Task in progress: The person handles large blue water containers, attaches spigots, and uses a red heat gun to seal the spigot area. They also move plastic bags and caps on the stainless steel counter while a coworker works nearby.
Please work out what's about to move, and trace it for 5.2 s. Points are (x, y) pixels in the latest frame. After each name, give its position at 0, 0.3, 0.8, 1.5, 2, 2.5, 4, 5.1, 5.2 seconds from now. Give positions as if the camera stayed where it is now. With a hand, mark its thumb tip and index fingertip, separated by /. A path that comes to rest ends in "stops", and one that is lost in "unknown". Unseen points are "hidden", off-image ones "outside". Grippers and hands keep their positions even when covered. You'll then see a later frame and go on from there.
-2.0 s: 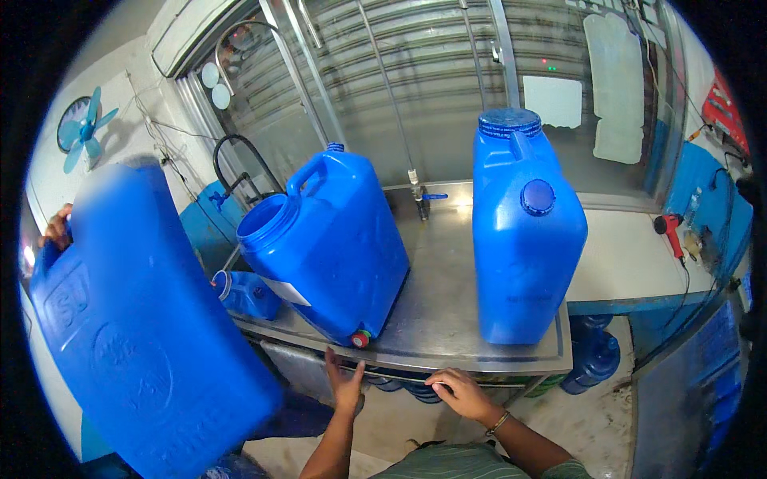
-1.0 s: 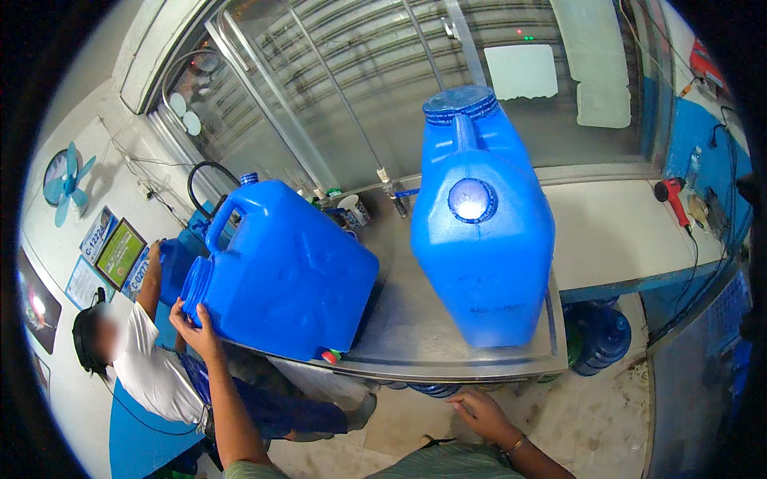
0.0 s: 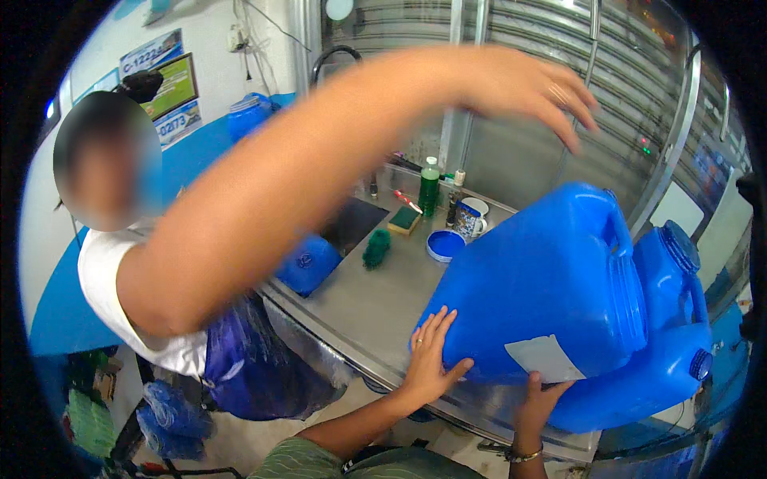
large open blue water container with white label: (539, 293) (508, 248) (477, 258) (484, 288) (561, 330) (576, 335) (532, 314) (564, 347) (566, 352)
round blue container lid: (446, 244) (446, 244) (446, 244) (446, 244) (446, 244) (446, 248) (446, 422) (491, 410) (496, 414)
left hand: (466, 360)/(443, 315) (413, 374)/(406, 342) (390, 364)/(387, 338) (404, 307)/(421, 299) (484, 346)/(489, 328) (432, 270)/(440, 252) (405, 405)/(404, 389) (444, 403)/(456, 390) (448, 408)/(459, 393)
right hand: (531, 370)/(572, 362) (450, 380)/(533, 369) (434, 397)/(503, 369) (469, 375)/(542, 337) (533, 401)/(593, 382) (552, 429)/(593, 416) (515, 423)/(534, 418) (503, 445)/(523, 440) (501, 445)/(522, 438)

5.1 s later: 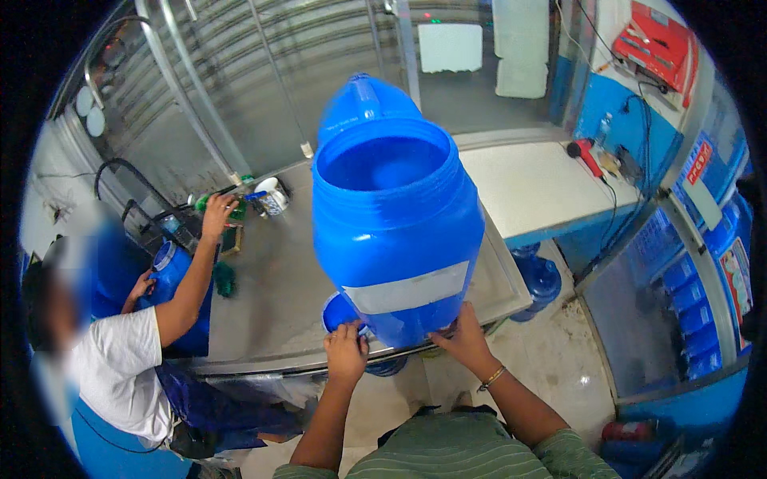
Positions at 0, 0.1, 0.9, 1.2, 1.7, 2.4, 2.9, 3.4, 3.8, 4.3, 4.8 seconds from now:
large open blue water container with white label: (393, 216) (398, 219) (401, 242) stops
left hand: (360, 339)/(358, 322) (364, 340)/(358, 322) (491, 362)/(494, 352) (595, 335)/(605, 315) (627, 380)/(638, 383) (577, 474)/outside outside unknown
right hand: (434, 331)/(448, 313) (432, 332)/(445, 312) (555, 345)/(558, 346) (616, 367)/(620, 363) outside unknown

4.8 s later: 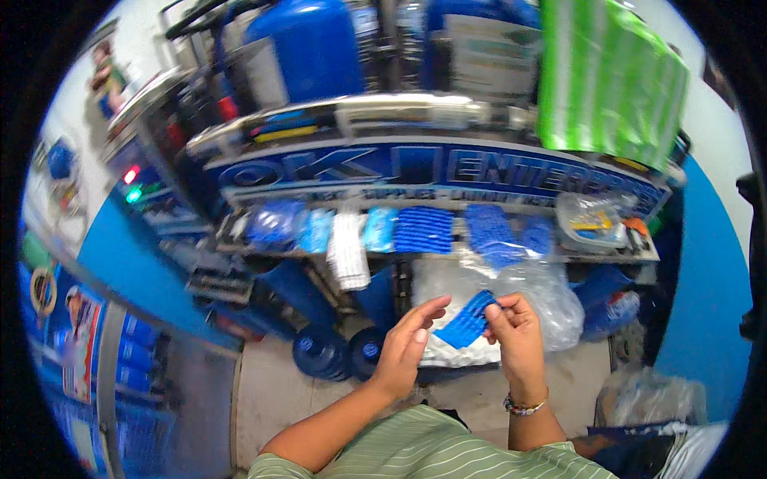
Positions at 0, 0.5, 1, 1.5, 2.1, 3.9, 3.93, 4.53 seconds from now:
blue printed shrink seal: (467, 320) (245, 429) outside outside outside outside outside outside
left hand: (444, 338)/(446, 300) (246, 437)/(251, 434) outside outside outside outside outside outside
right hand: (491, 308)/(494, 306) (252, 437)/(241, 420) outside outside outside outside outside outside

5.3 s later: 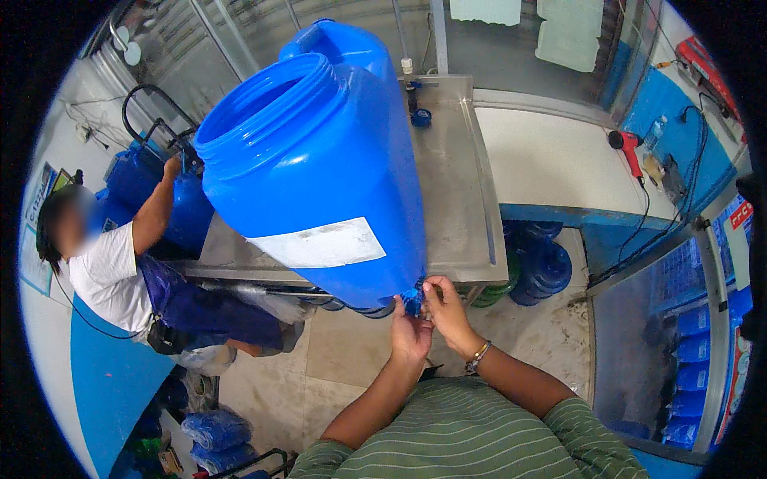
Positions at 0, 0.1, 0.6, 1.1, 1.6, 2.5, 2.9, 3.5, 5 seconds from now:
blue printed shrink seal: (412, 301) (412, 299) (408, 297) (404, 300) (404, 301) (397, 296) (390, 298) stops
left hand: (396, 296)/(408, 290) (395, 298)/(411, 292) (397, 298)/(410, 296) (389, 301)/(393, 296) (395, 299)/(401, 293) (390, 298)/(392, 289) (386, 302)/(386, 295) (382, 311)/(383, 299) (381, 312)/(391, 301)
right hand: (424, 285)/(424, 284) (424, 282)/(425, 280) (421, 287)/(418, 288) (417, 288)/(419, 284) (416, 286)/(420, 281) (412, 285)/(415, 285) (407, 289)/(410, 288) (409, 294)/(412, 290) (408, 302)/(402, 303)

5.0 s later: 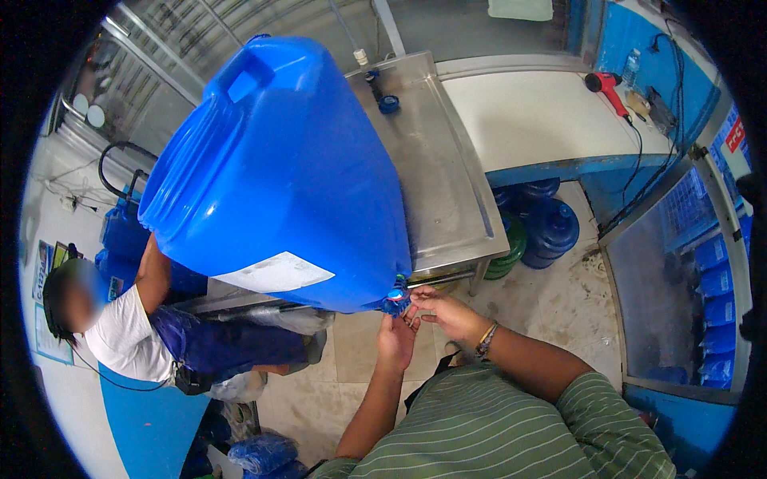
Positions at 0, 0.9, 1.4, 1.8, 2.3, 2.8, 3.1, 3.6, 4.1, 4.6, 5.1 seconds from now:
blue printed shrink seal: (397, 298) (399, 300) (401, 300) (400, 299) (394, 296) (366, 317) (345, 333) (375, 329) (398, 305) (409, 282) (412, 274)
red heat gun: (605, 87) (605, 87) (605, 87) (605, 87) (605, 87) (605, 87) (605, 87) (601, 89) (640, 83) (633, 169) (578, 239)
left hand: (390, 308)/(398, 295) (387, 306)/(393, 297) (383, 303)/(390, 294) (391, 295)/(395, 289) (391, 306)/(389, 296) (380, 311)/(355, 317) (356, 320)/(335, 332) (385, 316)/(366, 321) (414, 289)/(378, 310) (421, 273)/(395, 286) (423, 266)/(398, 276)
right hand: (414, 293)/(408, 295) (411, 282)/(408, 280) (409, 285)/(408, 285) (410, 279)/(407, 280) (408, 283)/(409, 281) (524, 250)/(524, 245) (600, 152)/(601, 146) (600, 106)/(612, 104) (632, 97)/(628, 98) (640, 211)/(620, 201) (591, 289)/(573, 270)

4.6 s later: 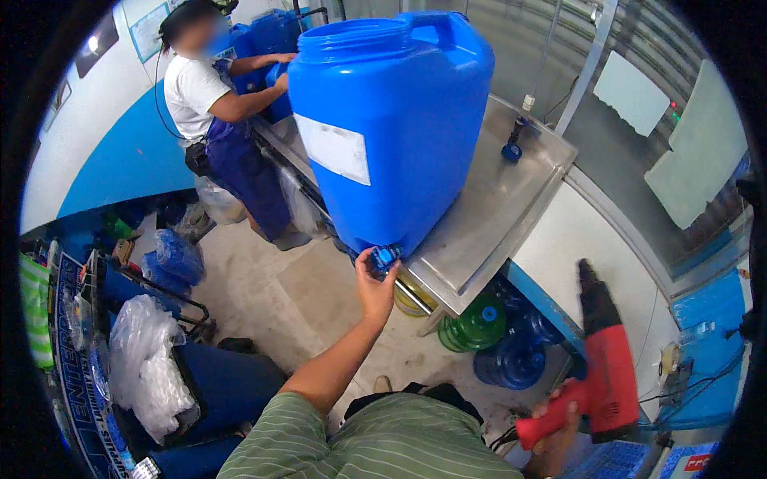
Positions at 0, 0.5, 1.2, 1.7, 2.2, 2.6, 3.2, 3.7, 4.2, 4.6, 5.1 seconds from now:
blue printed shrink seal: (383, 259) (391, 257) (383, 258) (382, 258) (381, 260) (380, 259) (381, 259) (380, 254) (352, 250) hidden hidden
red heat gun: (603, 371) (501, 358) (460, 342) (442, 344) (443, 345) (440, 348) (440, 348) (434, 352) (595, 318) (619, 311) (614, 305)
left hand: (397, 263)/(374, 251) (403, 261)/(383, 246) (396, 260)/(375, 245) (395, 259)/(372, 247) (395, 258)/(373, 248) (394, 259)/(372, 248) (393, 257)/(371, 247) (390, 260)/(373, 244) (366, 252)/(347, 240) (370, 253)/(343, 241) (333, 256)/(307, 246)
right hand: (571, 404)/(569, 383) (473, 403)/(480, 378) (453, 387)/(450, 373) (440, 397)/(442, 369) (440, 401)/(445, 367) (439, 403)/(445, 368) (439, 401)/(445, 373) (430, 396)/(432, 369) (575, 347)/(595, 332) (610, 335)/(624, 327) (694, 330)/(698, 324)

